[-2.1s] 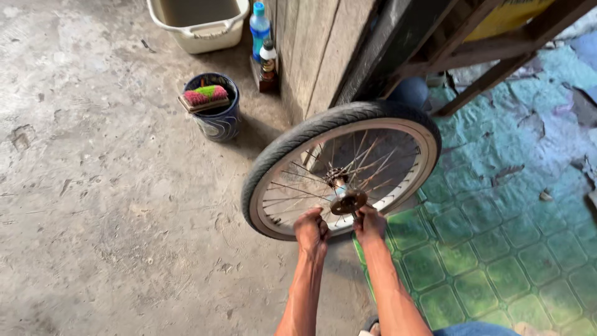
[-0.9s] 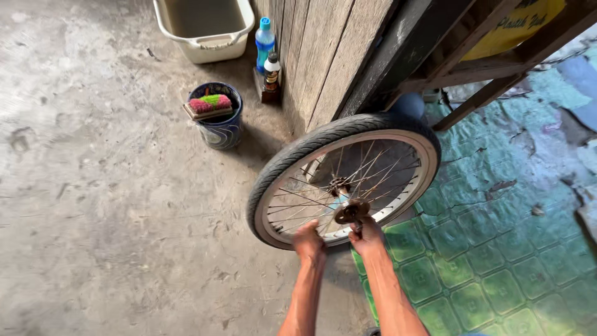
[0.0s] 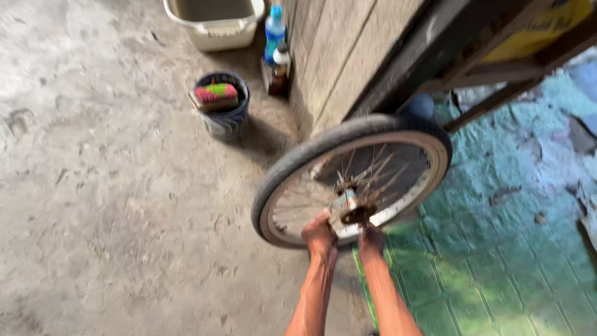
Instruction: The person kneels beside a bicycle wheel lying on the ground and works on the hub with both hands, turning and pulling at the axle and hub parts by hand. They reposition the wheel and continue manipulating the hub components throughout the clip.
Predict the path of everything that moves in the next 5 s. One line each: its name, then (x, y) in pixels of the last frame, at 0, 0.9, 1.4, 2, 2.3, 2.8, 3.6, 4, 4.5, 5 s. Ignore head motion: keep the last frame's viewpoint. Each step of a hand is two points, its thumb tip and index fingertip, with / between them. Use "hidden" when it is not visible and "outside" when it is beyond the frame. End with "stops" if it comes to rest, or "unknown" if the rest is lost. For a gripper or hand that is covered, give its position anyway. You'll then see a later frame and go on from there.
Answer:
bicycle wheel: (350, 187) (350, 187) (350, 187) (350, 187) (350, 187) (350, 187) (350, 187) (350, 187) (368, 231) (354, 248)
strip of sandpaper: (345, 201) (341, 204) (345, 207) (345, 213) (345, 211) (346, 204) (349, 211) (386, 242) (414, 250) (420, 259)
left hand: (322, 208)/(325, 210) (319, 220)/(321, 223) (325, 221)/(326, 226) (322, 226)/(323, 231) (326, 223)/(328, 227) (327, 217)/(330, 223) (328, 225)/(327, 238) (347, 237)/(340, 247) (391, 223)/(364, 204) (354, 259)/(337, 240)
right hand: (362, 210)/(358, 214) (361, 214)/(360, 219) (364, 223)/(365, 225) (366, 222)/(363, 220) (366, 223)/(364, 223) (365, 215)/(367, 221) (368, 214)/(364, 226) (398, 248)/(396, 252) (448, 252)/(445, 254) (458, 252)/(454, 251)

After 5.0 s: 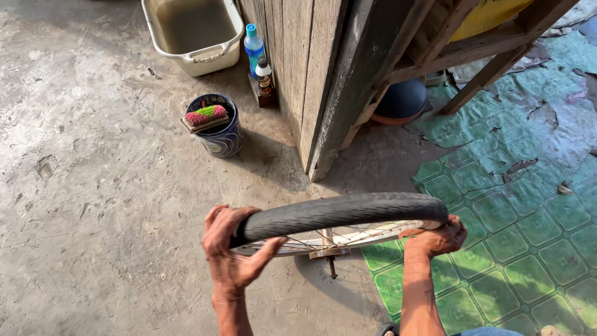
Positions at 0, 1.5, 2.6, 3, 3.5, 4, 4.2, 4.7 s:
bicycle wheel: (328, 229) (387, 186) (350, 197) (342, 196) (349, 203) (377, 203) (371, 198) (347, 192)
strip of sandpaper: (410, 232) hidden (362, 224) (355, 223) (363, 230) (390, 229) (380, 228) (365, 218)
left hand: (282, 234)/(256, 211) (380, 217)/(354, 160) (341, 202)/(337, 179) (322, 202)/(314, 186) (333, 213)/(331, 188) (401, 215)/(397, 182) (393, 201)/(386, 180) (378, 178)/(367, 155)
right hand: (457, 216)/(452, 216) (404, 204)/(400, 205) (394, 204)/(390, 204) (388, 203)/(383, 205) (391, 209)/(386, 211) (413, 212)/(410, 211) (404, 216)/(403, 214) (381, 204)/(377, 202)

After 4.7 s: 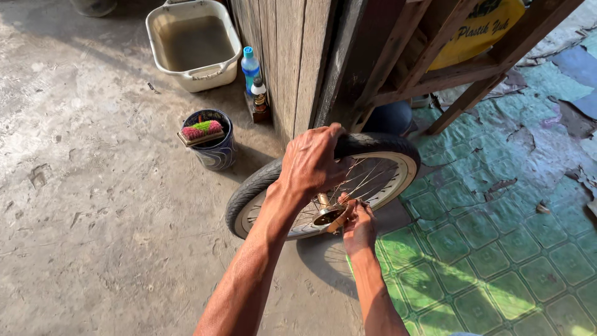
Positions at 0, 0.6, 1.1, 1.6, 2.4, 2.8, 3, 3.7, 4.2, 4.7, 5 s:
strip of sandpaper: (341, 217) (345, 222) (361, 212) (374, 221) (378, 215) (384, 220) (384, 216) (360, 199) (352, 202) (344, 204) (336, 198)
left hand: (348, 163)/(337, 139) (356, 175)/(337, 140) (344, 195)/(345, 182) (363, 224)/(354, 211) (349, 210)/(344, 200) (321, 217)/(317, 213) (316, 224)/(309, 217) (310, 208)/(309, 205) (307, 206)/(311, 203) (304, 203)/(310, 202) (307, 214)/(303, 203)
right hand: (358, 201)/(354, 200) (368, 208)/(363, 206) (380, 205)/(376, 208) (381, 213)/(382, 219) (385, 205)/(384, 212) (401, 223)/(399, 222) (402, 218)/(396, 220) (376, 201)/(375, 200) (370, 202)/(368, 203) (359, 197)/(358, 200) (360, 199)/(361, 203)

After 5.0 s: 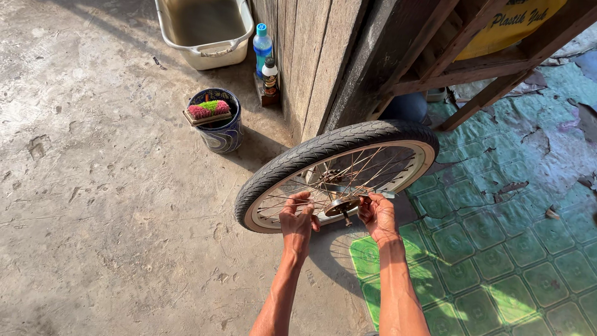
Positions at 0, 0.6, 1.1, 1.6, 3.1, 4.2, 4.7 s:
strip of sandpaper: (345, 190) (339, 195) (339, 197) (338, 201) (342, 193) stops
left hand: (314, 206)/(310, 194) (314, 195)/(311, 200) (318, 198)/(315, 195) (319, 202)/(316, 198) (325, 201)/(319, 196) (339, 216)/(337, 183) (338, 211)/(338, 200)
right hand: (371, 194)/(371, 198) (376, 196)/(373, 199) (369, 198)/(365, 195) (365, 203)/(363, 203) (361, 205)/(359, 202) (360, 203)/(362, 199) (356, 206)/(362, 200)

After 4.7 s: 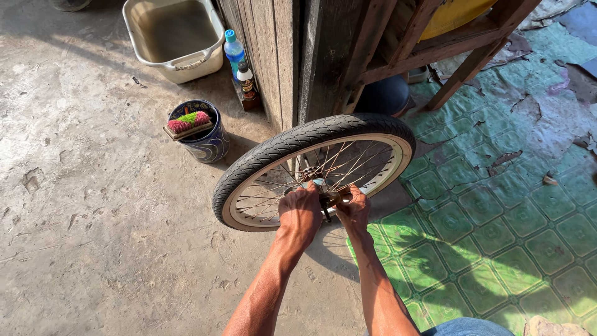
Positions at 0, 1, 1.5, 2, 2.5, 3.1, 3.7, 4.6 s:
strip of sandpaper: (316, 183) (330, 172) (332, 169) (336, 176) (331, 170) (334, 172) (417, 192) (374, 191)
left hand: (309, 204)/(309, 193) (322, 200)/(312, 176) (315, 194)/(322, 164) (322, 192)/(325, 169) (315, 196)/(313, 175) (313, 198)/(307, 191) (308, 205)/(302, 200) (362, 204)/(363, 200)
right hand: (333, 196)/(338, 190) (339, 194)/(337, 188) (341, 189)/(337, 187) (352, 197)/(360, 181) (342, 200)/(344, 186) (349, 195)/(353, 180) (440, 182)/(433, 182) (398, 175)/(394, 172)

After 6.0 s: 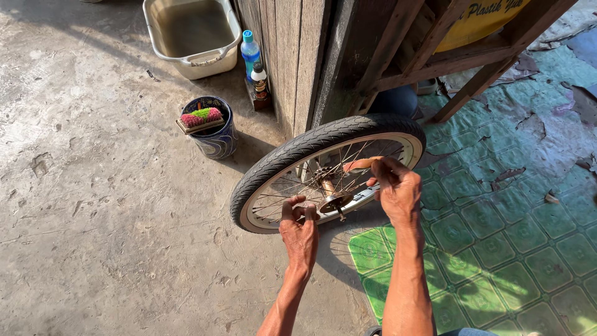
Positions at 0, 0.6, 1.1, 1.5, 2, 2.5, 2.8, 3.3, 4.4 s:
strip of sandpaper: (362, 164) (336, 176) (333, 181) (329, 179) (330, 183) (328, 183) (328, 188) (330, 193) (335, 190)
left hand: (310, 205)/(304, 196) (321, 194)/(328, 179) (324, 198)/(327, 173) (322, 196)/(324, 171) (324, 194)/(325, 192) (304, 213)/(301, 208) (310, 212)/(304, 190) (311, 209)/(314, 201) (321, 209)/(325, 204)
right hand: (376, 163)/(370, 165) (353, 170)/(352, 169) (345, 177)/(339, 179) (342, 168)/(333, 176) (343, 172)/(335, 181) (342, 173)/(345, 182) (339, 177)/(342, 183) (342, 174)/(350, 188) (349, 202)/(349, 194)

